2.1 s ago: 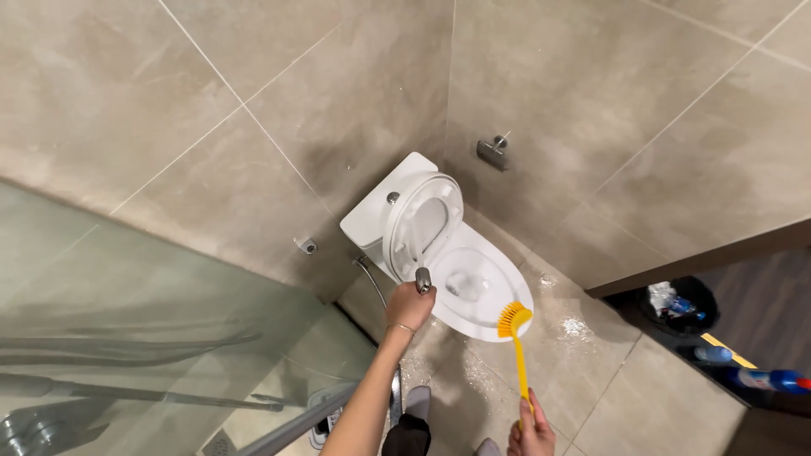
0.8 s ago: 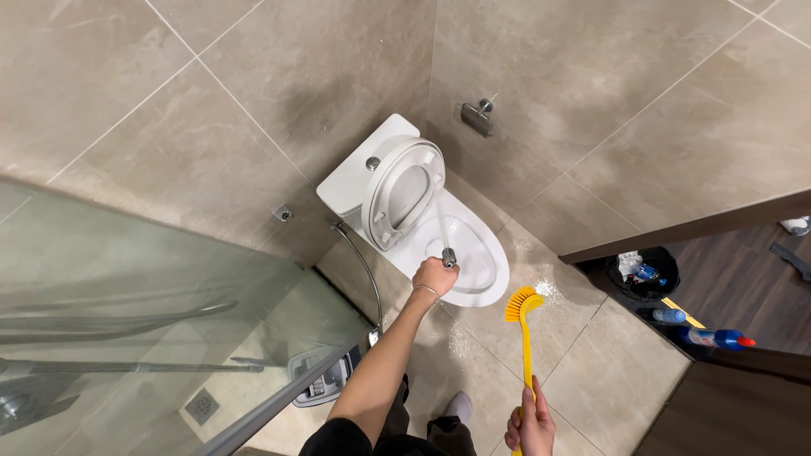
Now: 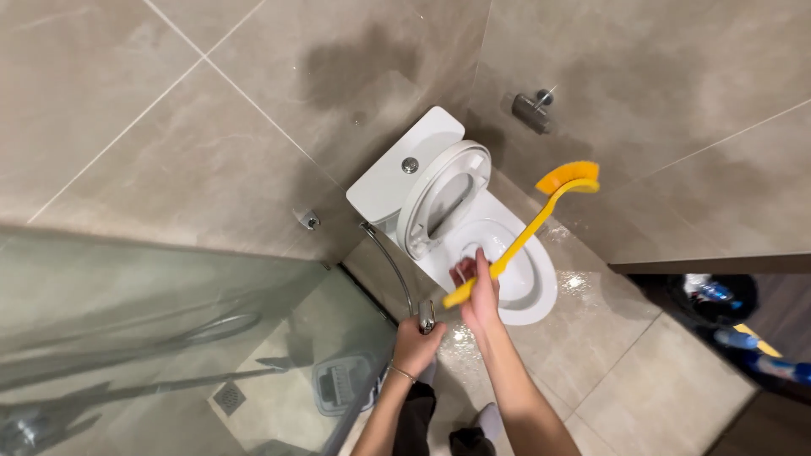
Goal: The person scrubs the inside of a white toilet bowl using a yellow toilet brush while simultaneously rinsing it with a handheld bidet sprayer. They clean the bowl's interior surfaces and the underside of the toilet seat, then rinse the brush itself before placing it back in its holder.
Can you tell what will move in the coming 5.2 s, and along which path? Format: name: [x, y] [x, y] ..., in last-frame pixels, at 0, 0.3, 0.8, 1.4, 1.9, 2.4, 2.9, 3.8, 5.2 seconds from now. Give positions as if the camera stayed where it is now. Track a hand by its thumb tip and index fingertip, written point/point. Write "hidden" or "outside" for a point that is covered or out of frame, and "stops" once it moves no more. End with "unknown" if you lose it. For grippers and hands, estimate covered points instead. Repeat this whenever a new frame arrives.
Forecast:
yellow toilet brush: [527, 233] [523, 188] [501, 222] [484, 178] [597, 306] [563, 315] [475, 309] [507, 257] [557, 288]
chrome handheld bidet sprayer: [426, 317] [411, 311] [406, 309] [400, 313] [440, 328] [462, 316] [450, 312] [455, 297] [533, 325]
white toilet seat: [447, 200] [447, 200] [447, 200] [454, 194] [501, 248] [496, 254] stops
left hand: [440, 328]/[427, 339] [423, 315]/[413, 330] [419, 311]/[412, 327] [415, 316]/[395, 330] [450, 335]/[434, 344] [469, 326]/[465, 336] [457, 319]/[454, 328] [462, 304]/[457, 316] [535, 330]/[526, 337]
right hand: [479, 249]/[476, 260] [467, 198]/[465, 219] [441, 225]/[451, 237] [444, 189]/[447, 210] [551, 297]/[545, 315] [542, 326]/[542, 340] [481, 343]/[486, 329] [512, 286]/[514, 267] [559, 321]/[564, 305]

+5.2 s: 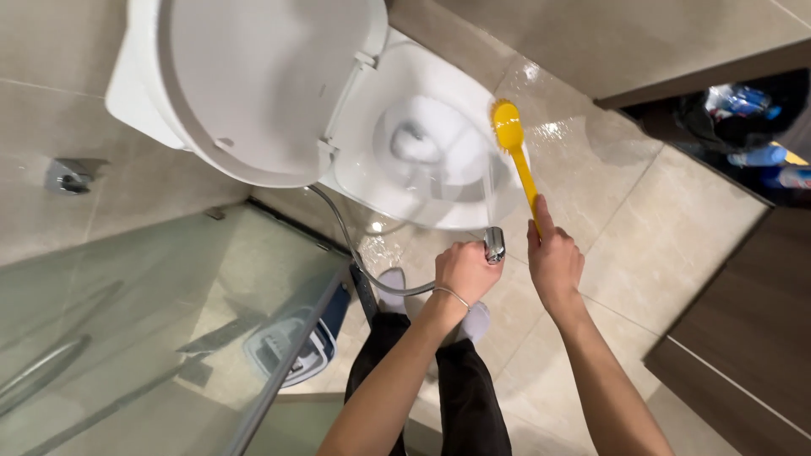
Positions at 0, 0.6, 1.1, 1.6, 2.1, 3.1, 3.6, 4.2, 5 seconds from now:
yellow toilet brush: [525, 175] [533, 243] [542, 243] [497, 257] [522, 236] [517, 265] [519, 290] [508, 319] [718, 395]
chrome handheld bidet sprayer: [494, 246] [515, 280] [508, 294] [477, 305] [448, 312] [502, 313] [499, 317] [456, 350] [573, 334]
left hand: [498, 256]/[486, 266] [513, 294]/[502, 301] [507, 307]/[499, 314] [477, 321]/[469, 327] [448, 325]/[442, 332] [499, 329]/[490, 335] [498, 329]/[487, 336] [456, 362]/[448, 372] [573, 353]/[558, 357]
right hand: [532, 226]/[538, 199] [551, 294]/[551, 266] [551, 303]/[552, 275] [508, 309]/[510, 280] [529, 290]/[533, 263] [533, 319]/[532, 288] [531, 315]/[523, 300] [519, 344]/[509, 345] [748, 436]/[708, 390]

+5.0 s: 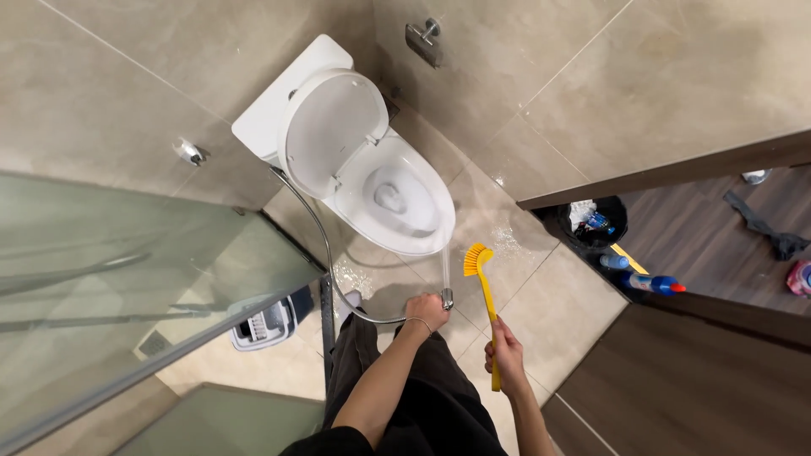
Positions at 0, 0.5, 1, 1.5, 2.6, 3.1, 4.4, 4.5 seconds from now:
yellow toilet brush: [492, 312] [511, 312] [498, 319] [466, 318] [399, 314] [406, 318] [409, 263] [397, 254]
chrome handheld bidet sprayer: [447, 299] [456, 305] [437, 309] [396, 296] [343, 284] [340, 267] [368, 244] [364, 240]
left hand: [445, 308]/[438, 313] [453, 316]/[447, 319] [434, 319]/[429, 322] [391, 303]/[390, 308] [341, 295]/[338, 296] [338, 274]/[336, 283] [369, 247]/[366, 254] [365, 244]/[362, 254]
right hand: [494, 322]/[494, 316] [516, 323]/[514, 320] [503, 331]/[500, 327] [468, 330]/[470, 325] [397, 329]/[405, 321] [404, 334]/[411, 326] [408, 274]/[405, 283] [395, 267]/[393, 270]

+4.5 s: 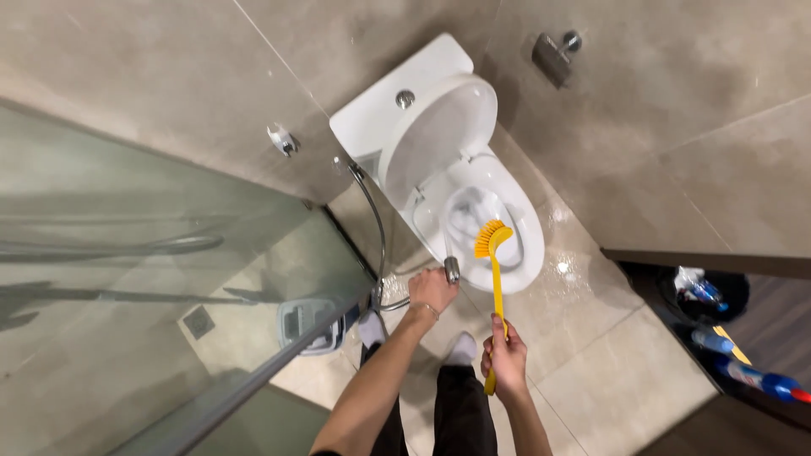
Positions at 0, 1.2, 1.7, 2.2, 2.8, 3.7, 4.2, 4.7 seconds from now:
yellow toilet brush: [498, 301] [404, 221] [411, 230] [421, 233] [467, 295] [474, 319] [481, 299] [461, 160]
chrome handheld bidet sprayer: [451, 271] [409, 240] [403, 267] [411, 282] [411, 291] [454, 264] [456, 261] [448, 225]
left hand: [452, 276]/[446, 286] [419, 254]/[400, 256] [400, 272]/[396, 281] [414, 287]/[403, 297] [414, 296]/[404, 307] [455, 273]/[446, 282] [459, 267]/[448, 276] [448, 233]/[442, 201]
right hand: [496, 318]/[488, 317] [415, 217]/[431, 206] [399, 260]/[416, 243] [425, 242]/[414, 270] [458, 323]/[472, 312] [467, 344]/[478, 333] [475, 319]/[486, 308] [449, 188]/[465, 176]

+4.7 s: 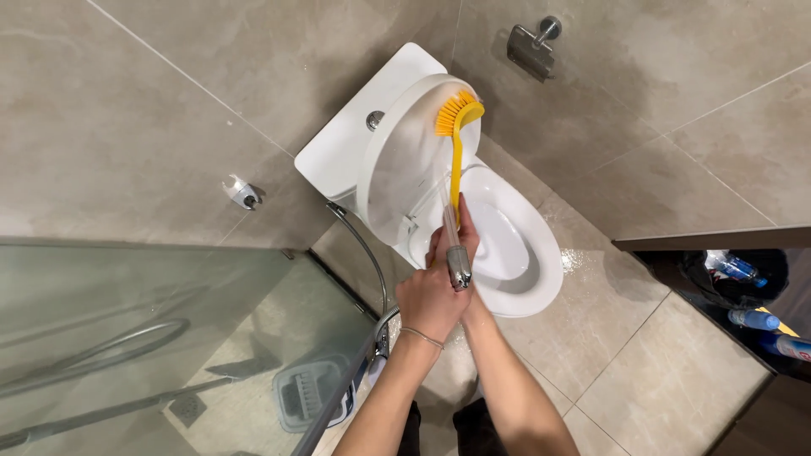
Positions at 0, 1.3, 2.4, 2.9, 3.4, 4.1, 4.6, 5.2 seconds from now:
yellow toilet brush: [455, 181] [421, 269] [556, 391] [643, 453] [578, 453] [555, 420] outside outside
chrome handheld bidet sprayer: [459, 267] [419, 312] [443, 332] [450, 347] [444, 364] [437, 390] [431, 375] [460, 377]
left hand: [462, 280]/[445, 238] [424, 325]/[415, 333] [449, 345]/[438, 349] [461, 352]/[452, 363] [457, 383]/[447, 386] [443, 413]/[442, 408] [439, 398]/[429, 409] [473, 401]/[458, 404]
right hand: [448, 217]/[463, 199] [420, 303]/[428, 278] [553, 429]/[569, 403] outside outside [556, 449]/[545, 434] outside outside

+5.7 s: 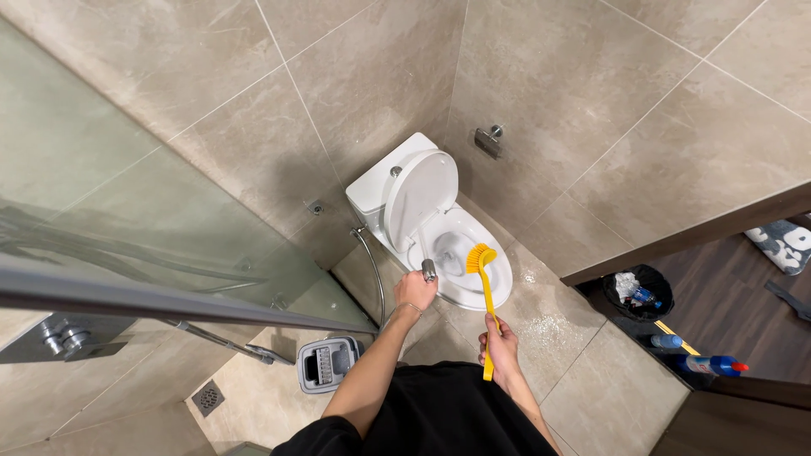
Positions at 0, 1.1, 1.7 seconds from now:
chrome handheld bidet sprayer: [428, 270] [425, 279] [413, 282]
left hand: [432, 279]/[428, 291] [428, 287]/[425, 295] [421, 285]/[413, 302]

